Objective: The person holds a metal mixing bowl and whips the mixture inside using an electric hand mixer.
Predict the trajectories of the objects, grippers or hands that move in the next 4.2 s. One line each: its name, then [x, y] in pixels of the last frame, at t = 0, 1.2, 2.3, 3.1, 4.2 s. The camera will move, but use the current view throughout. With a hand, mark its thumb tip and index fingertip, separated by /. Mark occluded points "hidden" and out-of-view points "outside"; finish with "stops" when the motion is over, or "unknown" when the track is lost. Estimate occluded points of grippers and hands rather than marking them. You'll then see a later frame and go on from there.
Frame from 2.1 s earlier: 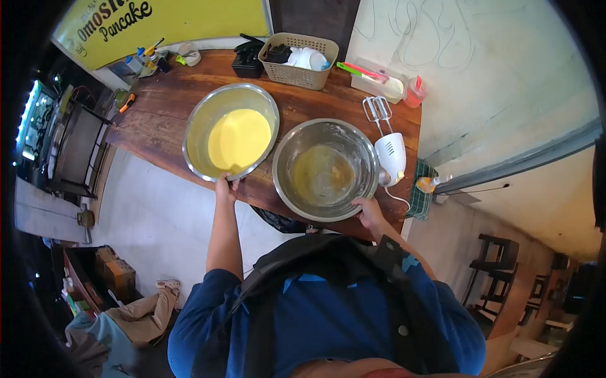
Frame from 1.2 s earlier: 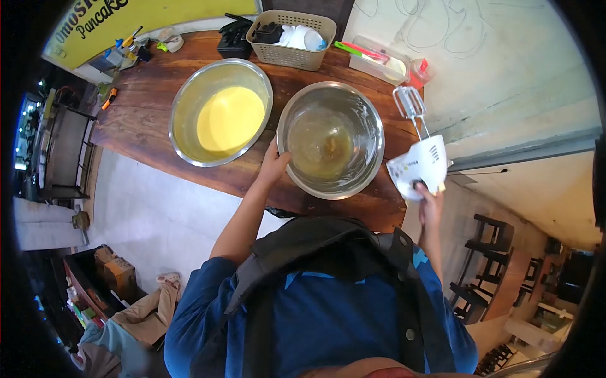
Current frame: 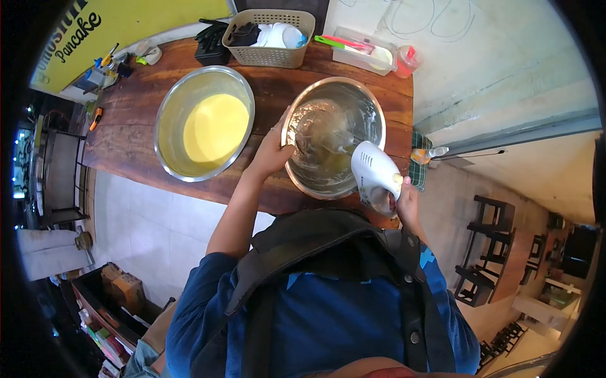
white electric hand mixer: [375, 172] [383, 169] [384, 184] [386, 171] [385, 180]
left hand: [291, 147]/[294, 111] [298, 139]/[304, 101] [303, 135]/[308, 96] [306, 137]/[311, 98] [307, 131]/[314, 99]
right hand: [410, 177]/[392, 192] [414, 168]/[398, 182] [411, 188]/[398, 199] [417, 173]/[401, 187] [413, 182]/[405, 195]

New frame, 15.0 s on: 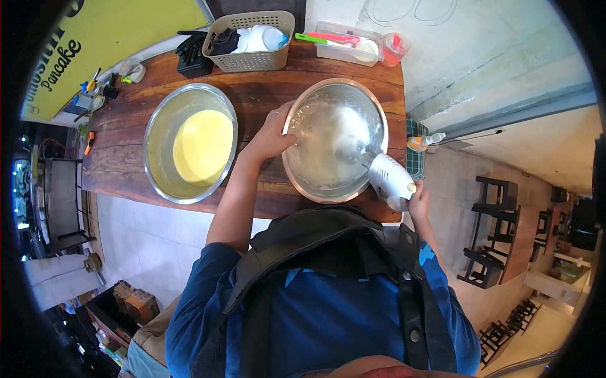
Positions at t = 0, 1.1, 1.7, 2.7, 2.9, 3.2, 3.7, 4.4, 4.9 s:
steel mixing bowl of egg whites: [335, 140] [332, 136] [322, 138] [326, 138] stops
white electric hand mixer: [389, 180] [386, 184] [382, 182] [385, 181] [385, 181] [379, 186] stops
left hand: [294, 137]/[301, 101] [295, 165]/[280, 125] [280, 154]/[280, 112] unknown
right hand: [420, 180]/[407, 189] [415, 184]/[401, 194] [412, 181]/[401, 194] [412, 180]/[401, 193] [414, 180]/[401, 193] [408, 184]/[396, 196] stops

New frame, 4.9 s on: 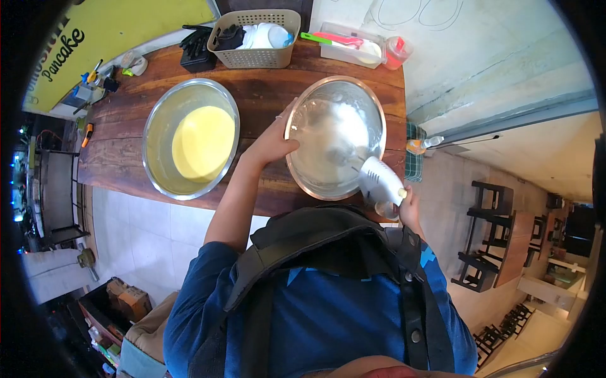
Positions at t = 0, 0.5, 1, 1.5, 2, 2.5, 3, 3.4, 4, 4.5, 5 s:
right hand: [410, 185]/[395, 197] [416, 185]/[402, 191] [417, 183]/[403, 192] [411, 186]/[399, 198] [417, 185]/[403, 194] [416, 184]/[402, 196] [414, 185]/[404, 199] [414, 178]/[401, 190] [414, 185]/[402, 197] [415, 181]/[401, 195] [419, 174]/[408, 189]

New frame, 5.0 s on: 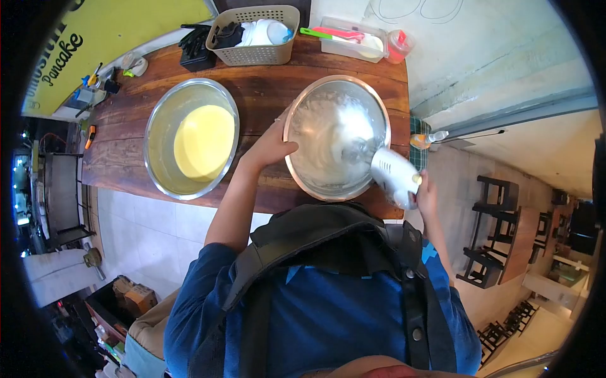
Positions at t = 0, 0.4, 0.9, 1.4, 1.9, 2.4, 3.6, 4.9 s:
white electric hand mixer: [395, 175] [361, 143] [388, 149] [356, 140] [387, 183] [381, 179] [383, 178] [387, 176]
right hand: [423, 170]/[411, 185] [371, 158]/[383, 138] [404, 165]/[406, 146] [379, 157]/[376, 135] [398, 202]/[402, 192] [389, 200]/[393, 187] [398, 198]/[398, 183] [400, 196]/[399, 181]

